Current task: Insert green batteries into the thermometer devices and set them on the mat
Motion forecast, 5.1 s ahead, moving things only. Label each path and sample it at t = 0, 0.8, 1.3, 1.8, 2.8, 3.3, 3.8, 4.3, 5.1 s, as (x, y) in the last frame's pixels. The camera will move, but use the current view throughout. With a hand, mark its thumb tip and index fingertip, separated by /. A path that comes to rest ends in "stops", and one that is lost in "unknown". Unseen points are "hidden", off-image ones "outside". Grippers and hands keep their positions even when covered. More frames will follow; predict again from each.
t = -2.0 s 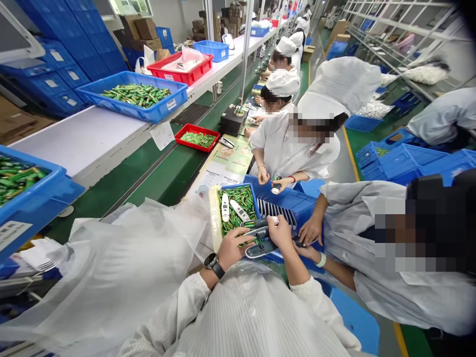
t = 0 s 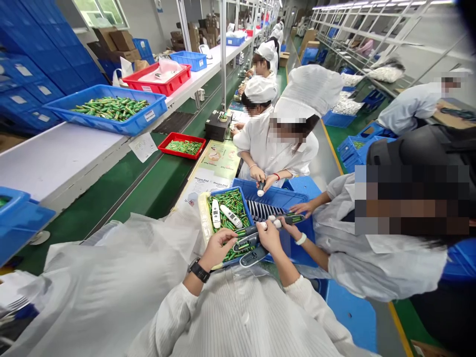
bunch of grey and white thermometers: (251, 243) (244, 248) (240, 248) (240, 247) (244, 238) (243, 222) (236, 220) (236, 219) (241, 219)
green battery: hidden hidden hidden hidden hidden (215, 239) (234, 239) (235, 237) hidden
left hand: (236, 239)/(237, 237) (236, 250)/(240, 248) (232, 249)/(235, 242) (237, 244)/(239, 242) (238, 261)/(237, 258) (218, 240)/(218, 237) (236, 241)/(238, 240) (234, 244)/(239, 239) (231, 242)/(234, 241)
right hand: (258, 223)/(263, 229) (248, 227)/(249, 228) (245, 226)/(249, 230) (245, 225)/(248, 228) (239, 214)/(244, 213) (249, 198)/(253, 200) (242, 198)/(246, 201) (242, 198)/(246, 200) (248, 197)/(250, 198)

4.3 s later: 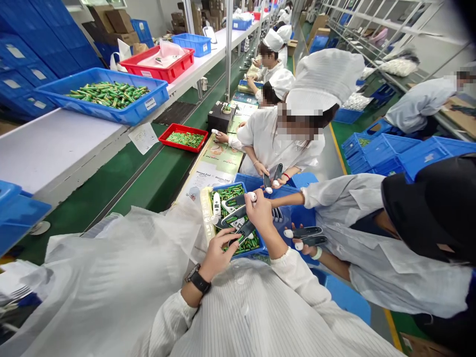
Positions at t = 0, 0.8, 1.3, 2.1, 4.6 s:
bunch of grey and white thermometers: (239, 216) (245, 217) (249, 219) (246, 222) hidden
left hand: (238, 242)/(242, 236) (233, 239)/(237, 238) (241, 243)/(242, 243) (249, 256)/(251, 252) (197, 216)/(190, 205)
right hand: (247, 195)/(250, 197) (253, 195)/(255, 195) (257, 197)/(259, 197) (251, 199)/(254, 201) (203, 153)/(204, 153)

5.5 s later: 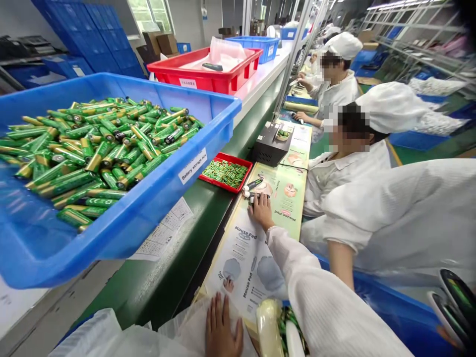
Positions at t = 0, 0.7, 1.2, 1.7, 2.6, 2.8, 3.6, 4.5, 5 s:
bunch of grey and white thermometers: (254, 197) (256, 184) stops
white digital thermometer: outside outside outside outside outside outside hidden (239, 258) (247, 233)
white digital thermometer: hidden hidden hidden outside outside outside hidden (247, 250) (251, 227)
small bunch of grey and white thermometers: hidden hidden hidden outside outside outside outside (268, 225) (248, 196)
left hand: (235, 319)/(227, 296) (237, 319)/(226, 297) (238, 319)/(227, 295) (206, 303)/(217, 288) outside outside unknown
right hand: (250, 206)/(255, 193) (246, 188)/(254, 179) (246, 299)/(244, 284) outside outside outside outside (269, 235)/(266, 222) (249, 199)/(248, 192)

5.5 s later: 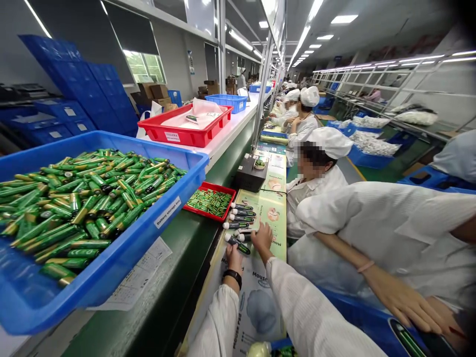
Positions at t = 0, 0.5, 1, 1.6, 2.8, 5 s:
pair of grey and white thermometers: hidden hidden outside outside (228, 270) (244, 231)
left hand: (237, 245)/(234, 242) (235, 254)/(235, 255) outside outside unknown
right hand: (253, 231)/(257, 224) (253, 239)/(254, 235) unknown

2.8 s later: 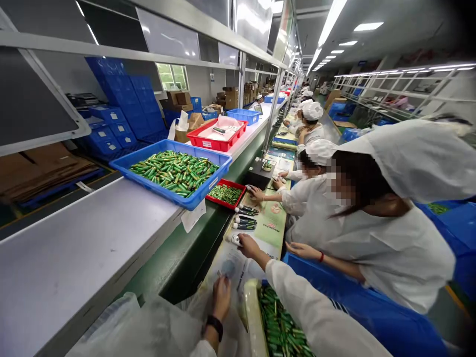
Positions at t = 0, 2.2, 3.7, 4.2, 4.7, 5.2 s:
pair of grey and white thermometers: (237, 240) (250, 216) stops
right hand: (239, 251)/(239, 244) (247, 353)/outside unknown

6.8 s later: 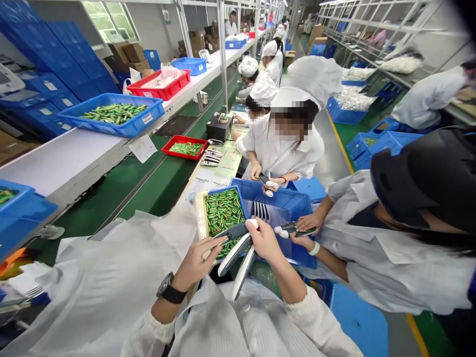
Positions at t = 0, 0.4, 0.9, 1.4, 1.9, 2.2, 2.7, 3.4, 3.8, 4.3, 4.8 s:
bunch of grey and white thermometers: (238, 251) (243, 247) (250, 244) (246, 248) (240, 256) (242, 259) (244, 256) (243, 256) (242, 250) (245, 244) (242, 238)
green battery: (223, 240) (230, 235) (241, 231) (237, 232) hidden hidden hidden hidden hidden hidden hidden
green battery: hidden hidden hidden (214, 222) (215, 237) (223, 245) (227, 241) hidden hidden hidden hidden
left hand: (219, 247)/(227, 238) (230, 239)/(236, 237) (225, 233)/(224, 230) (218, 224)/(218, 223) (215, 239)/(218, 232) (221, 248)/(232, 246) (228, 242)/(236, 240) (236, 241)/(240, 241) (224, 229)/(225, 228) (225, 227)/(224, 228) (218, 237)/(221, 225)
right hand: (247, 222)/(251, 232) (255, 222)/(257, 232) (265, 225)/(266, 233) (264, 225)/(265, 236) (252, 229)/(255, 238) (251, 233)/(256, 244) (254, 231)/(259, 243) (253, 233)/(256, 246) (253, 231)/(257, 243) (259, 226)/(261, 238) (254, 223)/(252, 232)

